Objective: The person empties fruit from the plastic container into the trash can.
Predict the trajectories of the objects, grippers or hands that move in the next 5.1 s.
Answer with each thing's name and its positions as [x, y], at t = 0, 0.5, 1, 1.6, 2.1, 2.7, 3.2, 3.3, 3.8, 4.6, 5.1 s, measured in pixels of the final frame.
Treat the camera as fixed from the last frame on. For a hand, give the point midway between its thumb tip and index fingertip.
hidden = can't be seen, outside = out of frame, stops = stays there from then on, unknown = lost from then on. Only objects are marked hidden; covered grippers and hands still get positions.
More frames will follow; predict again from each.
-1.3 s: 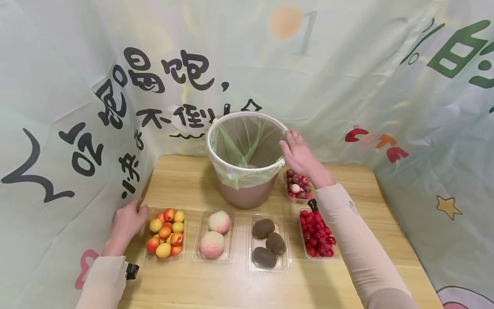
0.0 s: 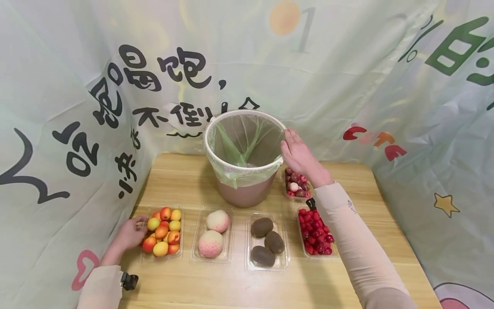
clear plastic tub: [163, 233] [165, 222] [167, 190] [167, 157] [188, 133] [223, 123] [233, 123] [233, 123] [234, 120] stops
bunch of small red-yellow nectarines: [163, 232] [165, 218] [167, 187] [166, 154] [188, 132] [223, 123] [232, 125] [233, 124] [234, 124] [233, 120] [233, 119]
left hand: [149, 225] [151, 214] [150, 182] [148, 149] [173, 128] [207, 116] [215, 116] [215, 115] [217, 111] stops

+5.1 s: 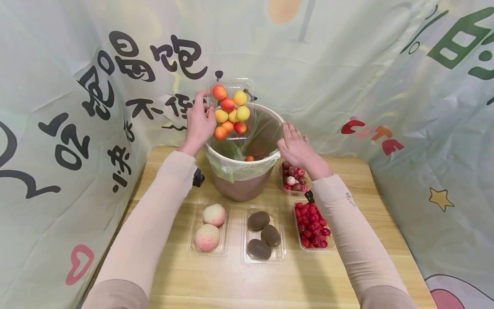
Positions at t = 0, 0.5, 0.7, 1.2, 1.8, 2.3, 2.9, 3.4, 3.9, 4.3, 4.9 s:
clear plastic tub: [231, 110] [230, 109] [230, 109] [230, 107] [230, 105] [230, 104] [229, 103] [227, 103] [213, 99] [178, 98] [161, 119]
bunch of small red-yellow nectarines: [230, 112] [229, 111] [229, 111] [229, 119] [230, 123] [231, 122] [249, 159] stops
left hand: [214, 100] [214, 100] [214, 99] [214, 99] [213, 98] [213, 96] [212, 95] [211, 95] [201, 91] [165, 88] [145, 113]

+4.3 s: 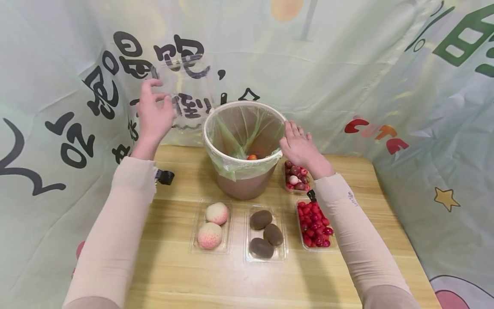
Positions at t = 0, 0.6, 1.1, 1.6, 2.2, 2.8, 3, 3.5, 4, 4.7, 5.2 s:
clear plastic tub: [181, 97] [164, 118] [173, 152] [173, 182] [169, 203] [168, 211] stops
left hand: [168, 88] [149, 112] [153, 141] [159, 173] [155, 193] [155, 199] [155, 199] [154, 198] [153, 194] [181, 193] [197, 208]

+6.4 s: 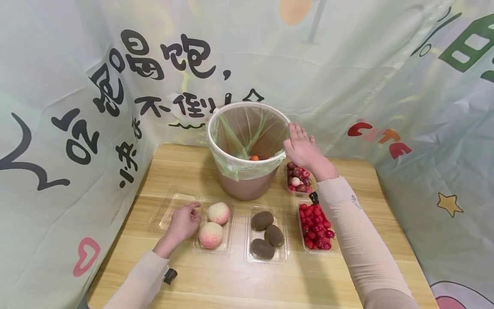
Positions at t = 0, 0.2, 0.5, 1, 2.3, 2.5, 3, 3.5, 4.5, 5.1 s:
clear shallow plastic tray: [214, 227] [214, 227] [214, 227] [214, 227] [204, 214] [200, 207] [189, 187] [185, 165] [200, 122] [216, 112]
pale pink peach: [218, 213] [218, 213] [218, 213] [218, 214] [207, 198] [203, 191] [189, 171] [185, 150] [200, 106] [213, 96]
pale pink peach: [211, 235] [211, 235] [211, 235] [213, 236] [203, 223] [199, 216] [188, 196] [185, 175] [201, 131] [216, 121]
left hand: [202, 212] [201, 213] [200, 213] [204, 224] [192, 213] [187, 206] [174, 188] [171, 167] [187, 123] [202, 114]

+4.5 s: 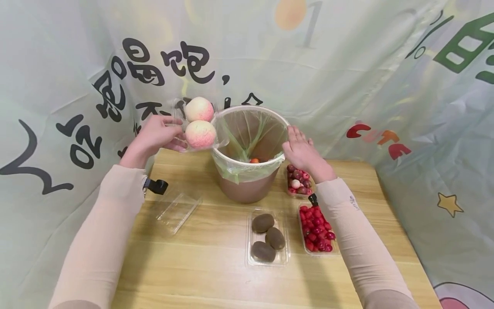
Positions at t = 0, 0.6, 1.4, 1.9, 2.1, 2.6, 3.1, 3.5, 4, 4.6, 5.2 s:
clear shallow plastic tray: [200, 125] [215, 115] [231, 111] [231, 108] [231, 108] [231, 106] [230, 104] [232, 103] [231, 102] [232, 99] [220, 96]
pale pink peach: [199, 110] [212, 100] [231, 97] [233, 97] [235, 97] [234, 96] [235, 96] [237, 96] [236, 95] [238, 98] hidden
pale pink peach: [201, 135] [215, 124] [230, 123] [231, 122] [231, 122] [230, 121] [229, 119] [230, 118] [229, 116] [229, 115] hidden
left hand: [187, 127] [201, 118] [213, 108] [213, 106] [214, 106] [213, 102] [213, 101] [213, 99] [213, 99] [213, 98] [207, 95]

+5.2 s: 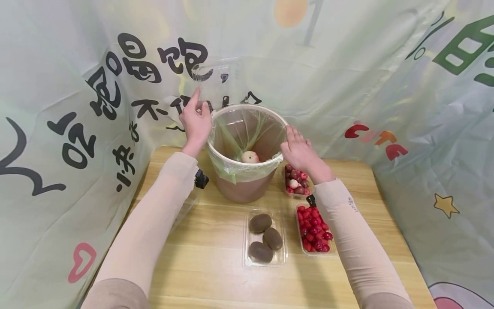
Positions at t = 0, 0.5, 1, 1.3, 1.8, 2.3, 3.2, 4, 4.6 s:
clear shallow plastic tray: [218, 94] [216, 95] [205, 108] [195, 119] [188, 131] [189, 164] [207, 202] [218, 226] [218, 234]
left hand: [205, 93] [203, 96] [192, 107] [182, 117] [173, 129] [174, 159] [193, 198] [207, 222] [206, 231]

